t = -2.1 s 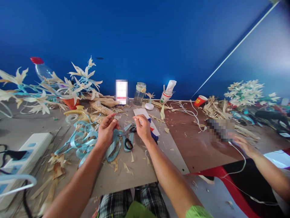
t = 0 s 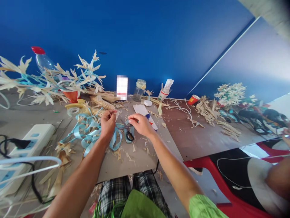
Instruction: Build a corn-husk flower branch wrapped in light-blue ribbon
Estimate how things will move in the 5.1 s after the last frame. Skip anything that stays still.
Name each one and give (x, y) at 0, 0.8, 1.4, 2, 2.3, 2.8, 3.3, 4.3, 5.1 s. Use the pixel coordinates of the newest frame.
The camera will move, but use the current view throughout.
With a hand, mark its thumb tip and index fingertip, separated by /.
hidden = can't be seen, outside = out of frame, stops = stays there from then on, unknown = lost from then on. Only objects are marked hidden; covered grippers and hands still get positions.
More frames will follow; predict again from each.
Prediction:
light-blue ribbon: (118, 137) (118, 137) (118, 137) (124, 133) (125, 134) stops
left hand: (115, 114)/(117, 112) (118, 116)/(117, 113) (118, 115)/(117, 114) (130, 118)/(128, 119) (129, 118)/(127, 121) (131, 120)/(129, 122) stops
right hand: (131, 119)/(128, 119) (130, 125)/(127, 126) (125, 138)/(125, 141) (132, 115)/(133, 116) (132, 116)/(131, 115) (134, 115)/(136, 116) (135, 116)/(134, 114) (136, 114)/(137, 122) (133, 119)/(132, 117)

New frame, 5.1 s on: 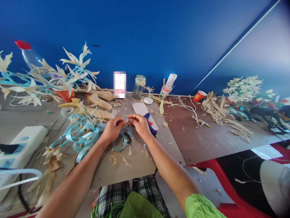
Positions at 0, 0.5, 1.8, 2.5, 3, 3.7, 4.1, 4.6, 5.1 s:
left hand: (126, 122)/(125, 124) (125, 121)/(124, 123) (128, 122)/(127, 123) (129, 120)/(126, 124) (129, 121)/(128, 125) (130, 122)/(128, 125) (129, 122)/(128, 126) (128, 121)/(126, 123) (127, 119)/(128, 120)
right hand: (130, 120)/(128, 118) (130, 118)/(130, 123) (127, 116)/(129, 125) (134, 114)/(131, 117) (134, 113)/(132, 118) (129, 119)/(131, 124) (130, 121)/(129, 123) (128, 120)/(128, 120) (132, 116)/(132, 119)

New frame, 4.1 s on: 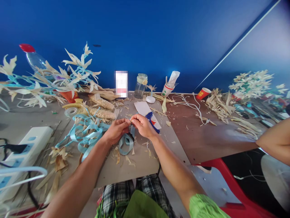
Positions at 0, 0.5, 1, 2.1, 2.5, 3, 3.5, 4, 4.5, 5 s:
pale corn-husk strip: (116, 113) (116, 113) (116, 113) (116, 113) (116, 113) (116, 113) (116, 114) (118, 103) (128, 105) (128, 106)
left hand: (132, 122)/(130, 125) (131, 121)/(129, 123) (129, 119)/(131, 119) (126, 117)/(126, 117) (110, 110)/(107, 111) (107, 110)/(106, 111) (108, 111)/(108, 111) (113, 112)/(112, 109) (122, 119)/(123, 115) (124, 119)/(126, 116)
right hand: (132, 120)/(131, 122) (131, 120)/(130, 119) (134, 116)/(135, 119) (135, 116)/(134, 118) (135, 126)/(134, 128) (135, 127)/(134, 129) (118, 108)/(123, 112) (122, 96)/(123, 99) (134, 97)/(134, 99) (134, 99)/(135, 102)

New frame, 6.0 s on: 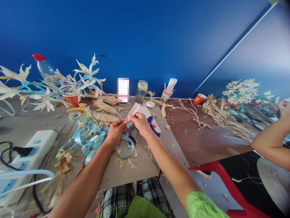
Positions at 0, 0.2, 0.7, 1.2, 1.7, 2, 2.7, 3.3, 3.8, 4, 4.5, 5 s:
pale corn-husk strip: (133, 111) (133, 110) (132, 110) (129, 110) (129, 111) (129, 116) (125, 110) (131, 110) (126, 110) stops
right hand: (128, 115)/(131, 120) (130, 115)/(131, 120) (128, 119)/(131, 123) (125, 119)/(128, 123) (128, 120)/(129, 123) (142, 114)/(143, 115) (138, 110)/(139, 111) (137, 111)/(137, 114) (146, 125)/(144, 127) (135, 131)/(131, 131) (136, 127)/(131, 125) (138, 127)/(137, 129)

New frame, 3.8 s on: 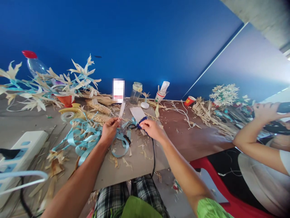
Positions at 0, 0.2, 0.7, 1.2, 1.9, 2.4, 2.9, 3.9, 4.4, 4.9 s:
pale corn-husk strip: (122, 110) (122, 110) (121, 110) (121, 109) (129, 112) (131, 120) (130, 122) (125, 110) (122, 110) (122, 109)
left hand: (121, 120)/(122, 119) (121, 121)/(122, 120) (120, 119)/(121, 119) (121, 119)/(121, 119) (126, 122)/(126, 123) (129, 126)/(129, 126) (129, 127)/(129, 128) (122, 120)/(122, 122) (121, 119)/(120, 120) (120, 119)/(119, 119)
right hand: (141, 125)/(139, 127) (130, 130)/(126, 131) (131, 127)/(127, 125) (133, 127)/(132, 129) (135, 122)/(132, 122) (133, 124)/(130, 115) (133, 124)/(129, 116) (133, 124)/(130, 124) (133, 127)/(129, 125) (126, 136)/(127, 127)

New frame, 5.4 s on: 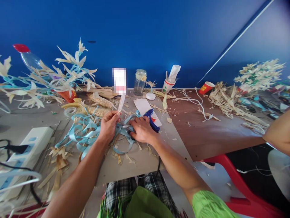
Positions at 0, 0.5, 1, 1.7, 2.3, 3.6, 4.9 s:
pale corn-husk strip: (121, 103) (120, 102) (118, 102) (117, 103) (117, 102) (120, 103) (130, 114)
black-handled scissors: (131, 128) (134, 127) (134, 127) (137, 128) (143, 121) (142, 114) (149, 120)
left hand: (121, 113)/(120, 114) (120, 113)/(119, 113) (117, 113)/(117, 113) (117, 113)/(116, 113) (117, 113)/(116, 114) (118, 113)/(118, 115) (127, 120)/(125, 121)
right hand: (131, 133)/(130, 123) (134, 127)/(133, 122) (136, 129)/(135, 125) (141, 128)/(139, 124) (140, 119)/(138, 112) (138, 117)/(135, 112) (146, 123)/(140, 121)

